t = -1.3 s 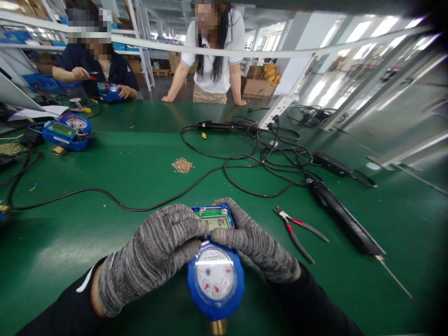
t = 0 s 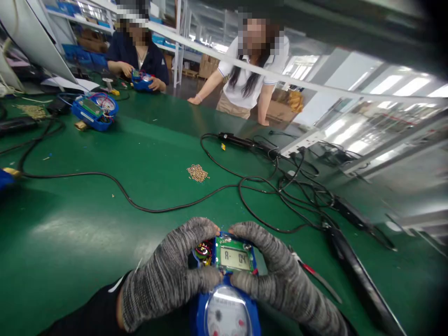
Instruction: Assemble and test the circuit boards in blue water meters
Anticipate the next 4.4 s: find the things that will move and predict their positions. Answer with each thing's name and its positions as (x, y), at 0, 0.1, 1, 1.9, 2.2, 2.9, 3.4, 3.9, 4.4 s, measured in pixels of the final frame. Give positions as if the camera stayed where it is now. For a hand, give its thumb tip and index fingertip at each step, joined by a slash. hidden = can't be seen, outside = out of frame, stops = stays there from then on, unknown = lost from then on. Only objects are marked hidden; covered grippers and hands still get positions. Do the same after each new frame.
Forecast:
blue water meter with white dial: (226, 303) (225, 300) (214, 305) (218, 316) (219, 311) (219, 310) (221, 309) (224, 305) (226, 305)
green LCD circuit board in blue tray: (234, 256) (234, 255) (229, 255) (237, 237) (230, 239) (228, 237) (234, 249) (247, 248) (250, 246)
left hand: (219, 277)/(216, 234) (216, 275)/(215, 232) (223, 276)/(220, 228) (206, 244)/(212, 210) (219, 268)/(220, 221) (210, 247)/(219, 249) (210, 271)/(211, 248) (197, 281)/(214, 276) (195, 273)/(218, 265)
right hand: (234, 276)/(238, 233) (236, 275)/(238, 233) (235, 273)/(235, 233) (236, 260)/(236, 224) (220, 253)/(230, 215) (224, 247)/(230, 219) (230, 269)/(234, 227) (248, 268)/(248, 229) (250, 262)/(249, 228)

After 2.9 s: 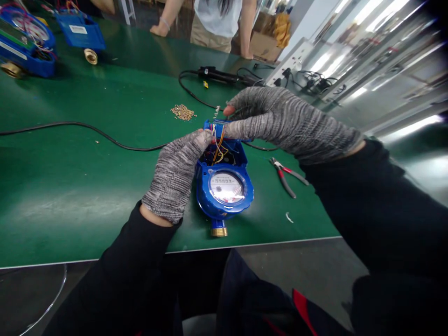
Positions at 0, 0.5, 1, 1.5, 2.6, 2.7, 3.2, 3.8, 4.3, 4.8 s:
blue water meter with white dial: (224, 181) (225, 183) (227, 189) (229, 189) (234, 185) (233, 187) (231, 188) (228, 184) stops
green LCD circuit board in blue tray: (224, 129) (231, 127) (242, 126) (244, 128) (244, 129) (243, 131) (242, 135) (239, 146) (236, 150) (236, 151)
left hand: (209, 141)/(218, 137) (213, 157)/(210, 145) (203, 174)/(217, 165) (200, 168)/(218, 155) (244, 158)/(221, 120) (239, 154)/(223, 124) (227, 148)/(226, 131) (209, 143)/(210, 139) (204, 148)/(207, 146) (212, 157)/(206, 159)
right hand: (222, 132)/(223, 116) (229, 138)/(228, 114) (244, 138)/(241, 113) (245, 138)/(242, 116) (245, 141)/(241, 118) (245, 145)/(241, 121) (227, 160)/(232, 118) (227, 170)/(230, 127) (230, 172)/(228, 130) (231, 172)/(228, 132)

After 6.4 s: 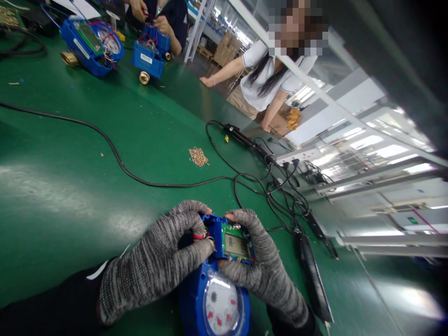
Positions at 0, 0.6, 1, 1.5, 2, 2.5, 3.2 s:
blue water meter with white dial: (216, 287) (219, 288) (219, 290) (218, 287) (221, 290) (228, 286) (231, 287)
left hand: (209, 243)/(206, 239) (201, 235)/(206, 235) (202, 233)/(208, 232) (201, 235)/(206, 235) (228, 259)/(226, 217) (230, 253)/(222, 221) (230, 248)/(220, 218)
right hand: (221, 267)/(232, 220) (222, 268)/(235, 220) (221, 267)/(235, 219) (224, 262)/(231, 220) (225, 269)/(233, 220) (249, 254)/(239, 222) (247, 258)/(239, 224)

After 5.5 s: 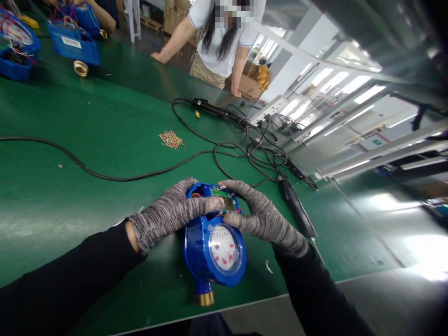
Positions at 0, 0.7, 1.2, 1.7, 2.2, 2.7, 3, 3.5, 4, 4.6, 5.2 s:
blue water meter with white dial: (216, 241) (212, 239) (212, 241) (212, 242) (211, 238) (211, 239) (213, 241) (210, 242) (206, 242) (207, 244) (204, 246)
left hand: (233, 200)/(219, 193) (176, 224)/(184, 212) unknown
right hand: (225, 218)/(223, 185) (218, 216)/(219, 181) (219, 218)/(220, 181) (218, 220)/(220, 182) (218, 218)/(220, 182) (218, 218)/(220, 183) (218, 215)/(218, 183) (214, 212)/(216, 183) (213, 211)/(213, 181) (203, 214)/(212, 181) (207, 225)/(213, 187)

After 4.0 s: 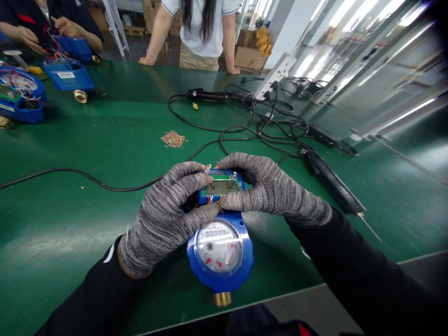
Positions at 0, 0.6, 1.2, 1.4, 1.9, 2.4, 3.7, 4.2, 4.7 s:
blue water meter with white dial: (218, 239) (219, 241) (217, 243) (217, 243) (218, 241) (222, 239) (224, 256) (235, 293) (224, 296)
green LCD circuit board in blue tray: (221, 187) (228, 191) (228, 197) (225, 197) (223, 195) (224, 195) (227, 212) (259, 296) (232, 239)
left hand: (212, 204)/(210, 181) (218, 205)/(218, 185) (203, 211)/(202, 195) (207, 217)/(201, 190) (212, 215)/(204, 183) (217, 209)/(206, 179) (216, 221)/(195, 190) (199, 214)/(227, 213) (228, 284)/(191, 208)
right hand: (219, 205)/(216, 173) (209, 210)/(214, 173) (218, 220)/(216, 179) (218, 219)/(213, 179) (233, 219)/(216, 175) (233, 199)/(221, 178) (239, 234)/(229, 190) (263, 230)/(213, 220) (236, 269)/(220, 202)

